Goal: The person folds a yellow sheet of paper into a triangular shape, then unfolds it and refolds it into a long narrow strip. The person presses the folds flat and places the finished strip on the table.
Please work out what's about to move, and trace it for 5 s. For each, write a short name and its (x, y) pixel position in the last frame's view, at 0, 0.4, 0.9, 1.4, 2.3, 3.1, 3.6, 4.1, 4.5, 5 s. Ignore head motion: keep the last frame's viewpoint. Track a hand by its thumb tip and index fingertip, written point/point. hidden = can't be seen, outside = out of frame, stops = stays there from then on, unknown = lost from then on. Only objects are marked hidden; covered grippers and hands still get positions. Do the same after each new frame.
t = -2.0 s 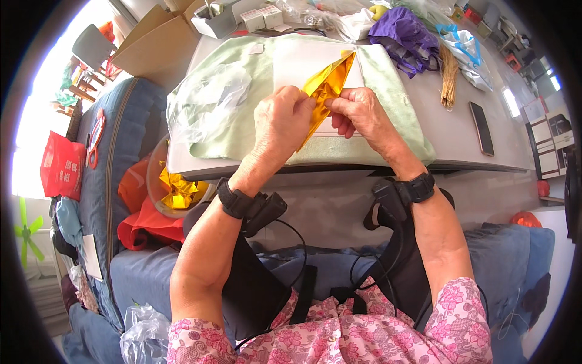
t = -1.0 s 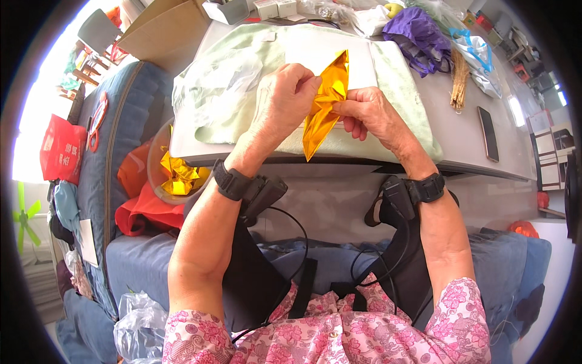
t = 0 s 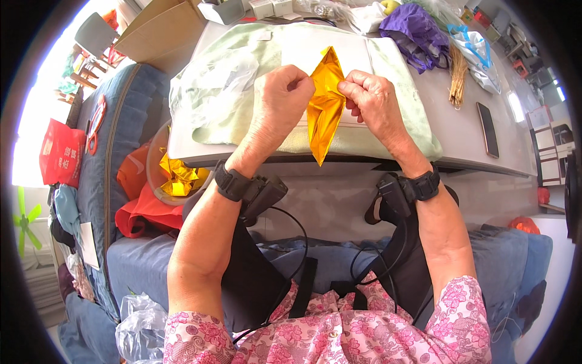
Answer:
folded gold foil paper: (326, 103) (326, 103) (306, 84) (320, 77) (329, 66) (328, 65) (327, 66) (329, 68) (331, 68) (337, 71)
left hand: (309, 80)/(307, 83) (307, 82)/(310, 87) (283, 66)/(290, 74) (301, 74)/(296, 83) (316, 91)/(316, 99) (309, 89)/(310, 96) (310, 91)/(311, 100) (311, 93)/(311, 101) (313, 94)/(313, 103) (283, 71)/(288, 87)
right hand: (343, 83)/(347, 99) (347, 81)/(345, 97) (325, 100)/(336, 122) (333, 101)/(341, 118) (345, 91)/(350, 107) (346, 91)/(346, 102) (343, 92)/(345, 105) (343, 93)/(346, 106) (346, 92)/(352, 108) (358, 94)/(365, 96)

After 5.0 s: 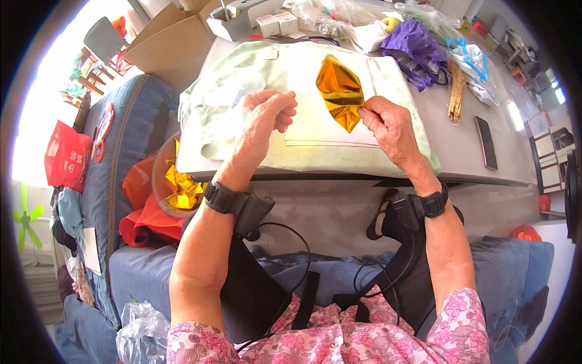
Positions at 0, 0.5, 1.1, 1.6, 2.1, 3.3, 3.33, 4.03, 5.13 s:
folded gold foil paper: (341, 92) (322, 129) (331, 100) (329, 103) (326, 107) (337, 92) (336, 93) (328, 94) (331, 96)
left hand: (291, 93)/(295, 107) (285, 94)/(291, 106) (291, 96)/(283, 92) (309, 121)/(308, 120) (291, 111)/(289, 114) (308, 115)/(305, 118) (308, 115)/(305, 118) (313, 119)/(310, 126) (316, 120)/(316, 127)
right hand: (360, 114)/(367, 116) (361, 125)/(364, 121) (374, 110)/(371, 102) (364, 110)/(358, 96) (357, 96)/(358, 87) (335, 119)/(336, 131) (335, 120)/(337, 132) (337, 119)/(343, 134) (345, 119)/(346, 129)

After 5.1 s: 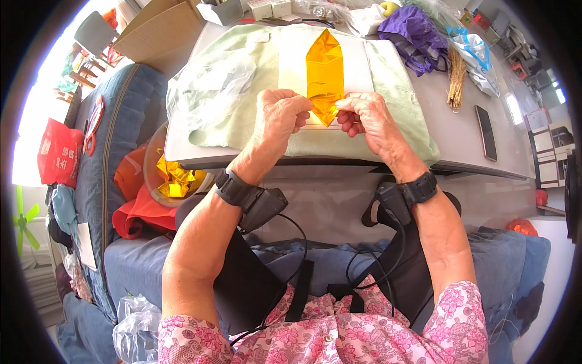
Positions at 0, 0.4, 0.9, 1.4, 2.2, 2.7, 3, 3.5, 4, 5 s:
folded gold foil paper: (325, 77) (325, 76) (324, 75) (327, 78) (295, 131) (294, 139) (295, 141) (304, 133) (304, 116) (314, 86)
left hand: (308, 102)/(308, 110) (306, 102)/(307, 109) (305, 101)/(305, 110) (274, 83)/(279, 96) (279, 84)/(283, 95) (285, 92)/(288, 98) (284, 94)/(287, 101) (284, 94)/(288, 103) (274, 83)/(279, 90) (280, 72)/(283, 81)
right hand: (339, 101)/(340, 112) (341, 101)/(342, 111) (340, 102)/(342, 115) (354, 103)/(361, 105) (341, 125)/(346, 123) (340, 129)/(341, 127) (340, 129)/(341, 124) (350, 118)/(349, 113) (344, 103)/(351, 98) (328, 110)/(331, 118)

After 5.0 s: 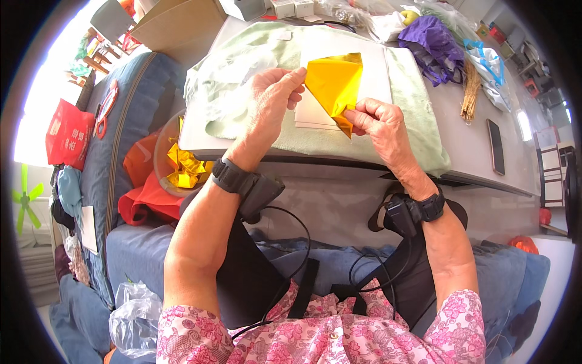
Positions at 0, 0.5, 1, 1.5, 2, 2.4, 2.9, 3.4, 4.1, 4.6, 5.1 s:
folded gold foil paper: (336, 87) (341, 85) (339, 87) (338, 87) (340, 74) (357, 72) (348, 72) (346, 72) (347, 69) (335, 79) (333, 78)
left hand: (304, 70)/(305, 80) (311, 77)/(312, 82) (306, 81)/(309, 86) (302, 75)/(305, 83) (299, 71)/(303, 77) (319, 82)/(314, 93) (332, 100)/(326, 108) (327, 99)/(327, 107) (321, 92)/(315, 94) (299, 76)/(307, 62) (300, 88)/(303, 83)
right hand: (347, 112)/(350, 120) (351, 109)/(357, 118) (354, 106)/(354, 114) (359, 100)/(353, 111) (357, 101)/(344, 116) (365, 99)/(359, 112) (354, 101)/(350, 115) (358, 101)/(355, 114) (360, 100)/(361, 114) (367, 99)/(372, 101) (369, 99)/(375, 98)

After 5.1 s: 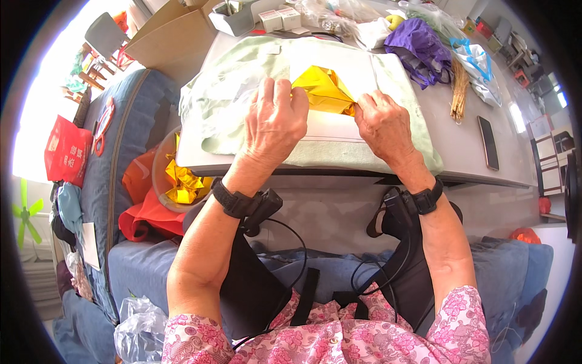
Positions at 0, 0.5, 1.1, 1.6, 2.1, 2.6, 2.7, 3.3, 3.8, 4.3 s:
folded gold foil paper: (322, 90) (322, 80) (332, 88) (331, 88) (298, 66) (139, 109) (138, 114) hidden hidden hidden
left hand: (290, 102)/(292, 97) (302, 103)/(301, 107) (312, 111)/(312, 116) (313, 111)/(313, 118) (284, 96)/(290, 103) (138, 121)/(143, 125) (136, 130)/(140, 134) (135, 129)/(137, 131) (211, 97)/(214, 94) (315, 128)/(317, 114)
right hand: (358, 108)/(364, 106) (334, 112)/(345, 124) (339, 114)/(337, 129) (345, 111)/(343, 124) (350, 100)/(348, 118) (369, 92)/(368, 103) (370, 90)/(369, 101) (375, 92)/(373, 102) (385, 89)/(379, 101) (388, 103)/(384, 110)

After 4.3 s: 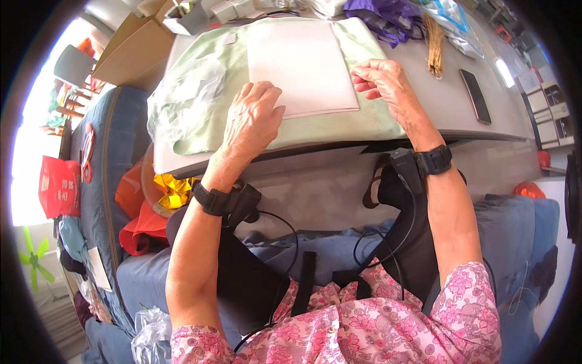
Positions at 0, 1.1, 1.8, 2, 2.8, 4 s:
left hand: (280, 108)/(279, 92) (294, 107)/(292, 96) (296, 106)/(292, 99) (296, 107)/(293, 98) (308, 105)/(295, 100) (305, 99)/(307, 93)
right hand: (355, 67)/(353, 75) (355, 76)/(350, 77) (344, 70)/(345, 76) (339, 74)/(343, 84) (336, 72)/(335, 80) (337, 68)/(336, 78)

